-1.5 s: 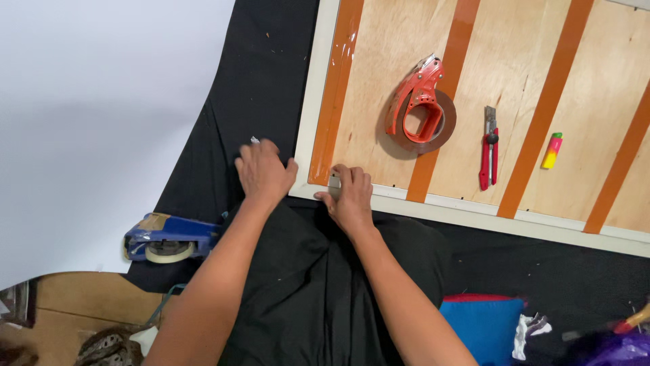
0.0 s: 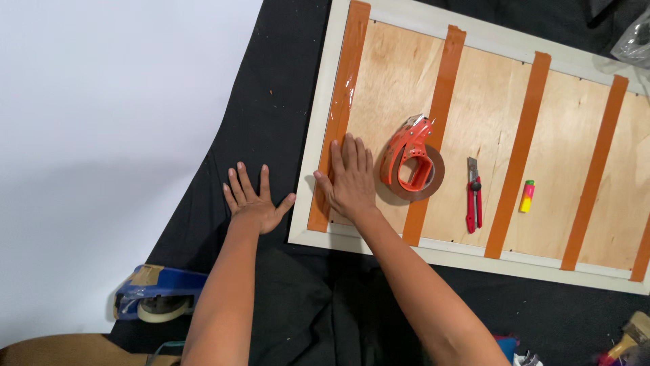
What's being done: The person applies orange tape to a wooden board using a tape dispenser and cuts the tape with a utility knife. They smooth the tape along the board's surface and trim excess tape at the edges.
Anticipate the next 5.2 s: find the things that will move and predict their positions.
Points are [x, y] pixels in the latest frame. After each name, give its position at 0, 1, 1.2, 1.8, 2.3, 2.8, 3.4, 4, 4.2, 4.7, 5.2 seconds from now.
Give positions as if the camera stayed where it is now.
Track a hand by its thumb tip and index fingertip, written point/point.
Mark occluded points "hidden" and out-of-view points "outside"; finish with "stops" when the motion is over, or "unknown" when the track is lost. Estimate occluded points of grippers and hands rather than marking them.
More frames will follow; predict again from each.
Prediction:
orange tape dispenser with brown tape roll: [411, 163] [411, 163] [411, 163] [411, 163] [411, 163] [411, 163] [411, 163] [432, 149] [486, 206] [524, 321] [529, 330]
red utility knife: [473, 195] [473, 195] [473, 195] [473, 195] [492, 179] [510, 189] [543, 181] [470, 161] [522, 230] [546, 353] [565, 364]
pink and yellow lighter: [527, 196] [527, 196] [527, 196] [527, 196] [527, 196] [527, 196] [523, 164] [463, 161] [514, 237] [537, 359] outside
white-framed wooden board: [513, 153] [513, 153] [513, 153] [513, 153] [513, 153] [513, 153] [513, 153] [513, 153] [513, 153] [584, 170] [550, 160]
left hand: [296, 195]/[264, 168] [298, 190]/[265, 164] [298, 189]/[266, 163] [299, 189]/[266, 162] [302, 189]/[270, 160] [275, 185]/[257, 171] [299, 246]/[278, 206] [298, 243]/[279, 203] [300, 240]/[280, 200] [312, 160]/[283, 157] [295, 136]/[279, 146]
right hand: [317, 174]/[338, 142] [312, 188]/[339, 157] [334, 170]/[339, 165] [340, 147]/[345, 164] [474, 186]/[493, 178] [499, 194]/[514, 191] [532, 174]/[538, 178] [453, 166]/[474, 174] [504, 228]/[521, 242] [527, 336]/[523, 351] [551, 344]/[543, 362]

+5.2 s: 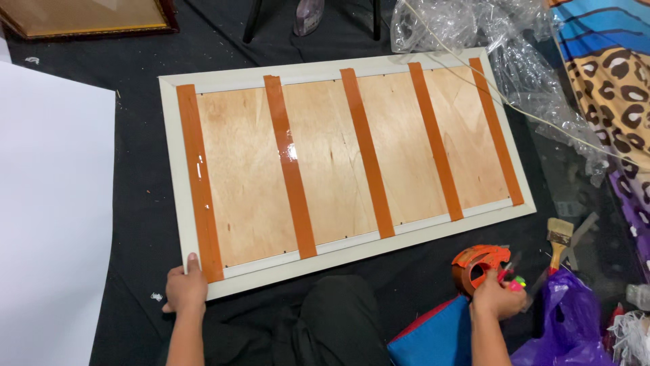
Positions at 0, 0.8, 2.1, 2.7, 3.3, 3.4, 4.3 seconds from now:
orange tape dispenser with brown tape roll: [479, 267] [485, 264] [485, 264] [485, 264] [485, 264] [479, 266] [504, 265]
red utility knife: [509, 276] [382, 154] [318, 160] stops
pink and yellow lighter: [517, 284] [385, 157] [339, 155] stops
left hand: [192, 257]/[188, 272] [334, 199]/[312, 165] [324, 268]/[292, 243] [279, 336]/[254, 327] [274, 335]/[262, 328] [273, 334]/[261, 326] [321, 330]/[299, 311]
right hand: [491, 268]/[499, 285] [372, 159]/[387, 160] [413, 272]/[425, 256] [451, 347]/[437, 307] [452, 298]/[458, 279] [475, 288]/[487, 280] [531, 267]/[522, 257]

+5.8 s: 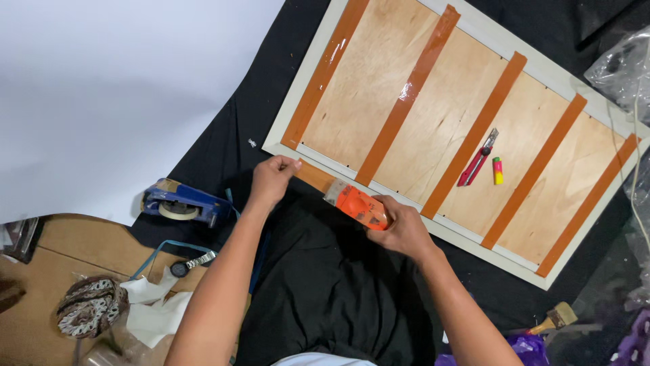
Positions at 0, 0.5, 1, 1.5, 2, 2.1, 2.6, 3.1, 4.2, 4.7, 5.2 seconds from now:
orange tape dispenser with brown tape roll: [359, 205] [339, 167] [336, 162] [335, 161] [334, 161] [334, 162] [334, 162] [334, 162] [332, 166] [331, 168] [325, 175]
left hand: [300, 164]/[297, 167] [293, 137]/[288, 136] [286, 136]/[277, 117] [286, 136]/[273, 118] [285, 135]/[273, 118] [285, 136]/[273, 118] [285, 136]/[272, 116] [285, 138]/[269, 116] [306, 171]/[310, 139] [304, 173]/[286, 124] [312, 196]/[308, 147]
right hand: [370, 230]/[373, 200] [344, 185]/[354, 161] [339, 180]/[352, 161] [338, 178]/[350, 161] [338, 178]/[349, 161] [337, 178]/[349, 161] [337, 178]/[349, 160] [337, 178]/[348, 160] [335, 182]/[346, 163] [334, 182]/[344, 163] [326, 192]/[337, 147]

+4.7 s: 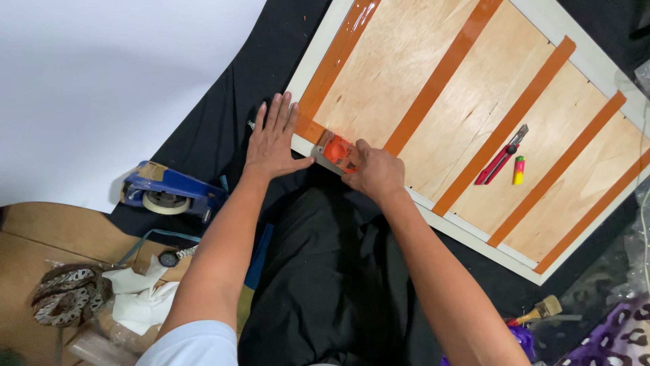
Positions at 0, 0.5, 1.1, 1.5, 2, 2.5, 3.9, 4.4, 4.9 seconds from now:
orange tape dispenser with brown tape roll: [339, 154] [335, 161] [341, 156] [340, 156] [417, 212] [456, 223] [472, 233] [464, 225] [462, 223]
left hand: [311, 161]/[293, 102] [319, 187]/[318, 131] [325, 186]/[319, 123] [326, 179]/[324, 127] [321, 177]/[320, 122] [323, 177]/[321, 126] [318, 177]/[316, 124] stops
right hand: [347, 179]/[360, 156] [338, 191]/[354, 139] [346, 177]/[339, 139] [345, 172]/[337, 142] [421, 241]/[418, 206] [463, 248]/[456, 218] [480, 255]/[474, 230] [474, 252]/[464, 219] [472, 250]/[462, 217]

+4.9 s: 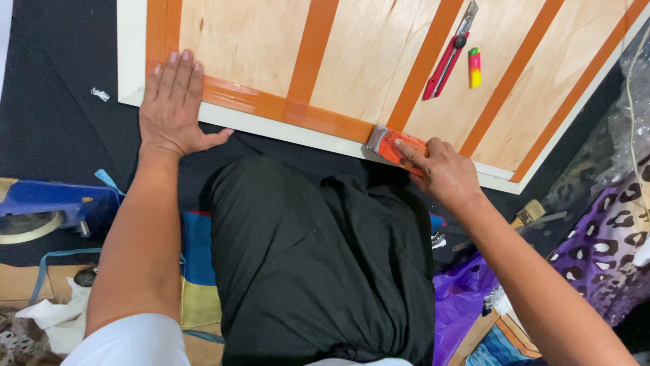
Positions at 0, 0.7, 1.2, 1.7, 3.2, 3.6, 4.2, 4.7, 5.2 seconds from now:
orange tape dispenser with brown tape roll: [398, 148] [395, 149] [393, 149] [383, 147] [377, 146] [380, 159] [378, 169] stops
left hand: [229, 128]/[196, 63] [228, 127]/[198, 61] [228, 130]/[199, 61] [295, 137]/[239, 75] [328, 147]/[290, 97] [315, 152]/[279, 86] [355, 188]/[344, 135] [346, 183]/[337, 133] [352, 182]/[339, 133]
right hand: [413, 176]/[396, 142] [410, 175]/[394, 142] [406, 175]/[391, 143] [400, 168]/[385, 141] [397, 167]/[380, 137] [396, 177]/[385, 143] [397, 233]/[424, 231] [386, 205]/[435, 219] [385, 206]/[432, 218]

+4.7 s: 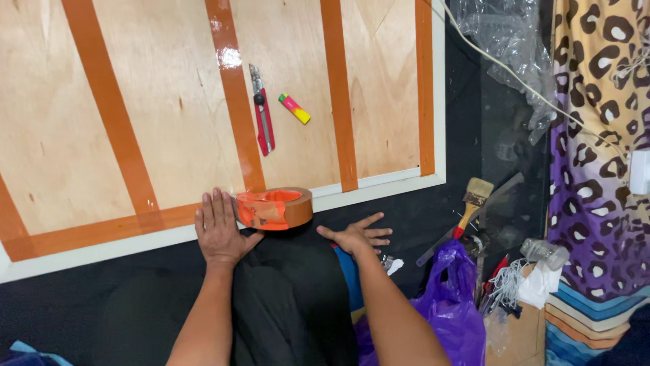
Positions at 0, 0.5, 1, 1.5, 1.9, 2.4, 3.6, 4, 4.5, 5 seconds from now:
orange tape dispenser with brown tape roll: [272, 209] [272, 209] [272, 209] [255, 206] [281, 208] [423, 179] [412, 179] stops
left hand: [264, 229]/[225, 194] [268, 226]/[226, 194] [258, 226]/[218, 189] [258, 233]/[215, 191] [257, 233]/[212, 194] [257, 235]/[210, 195] [258, 238]/[209, 197] [258, 238]/[209, 196] [263, 231]/[208, 196] [400, 210]/[373, 165]
right hand: [319, 228]/[385, 216] [321, 229]/[384, 215] [326, 252]/[357, 233] [261, 229]/[241, 207] [294, 227]/[276, 213] [445, 197]/[422, 180] [430, 192]/[409, 180] [428, 192]/[407, 180] [432, 191]/[405, 179] [432, 189]/[408, 175]

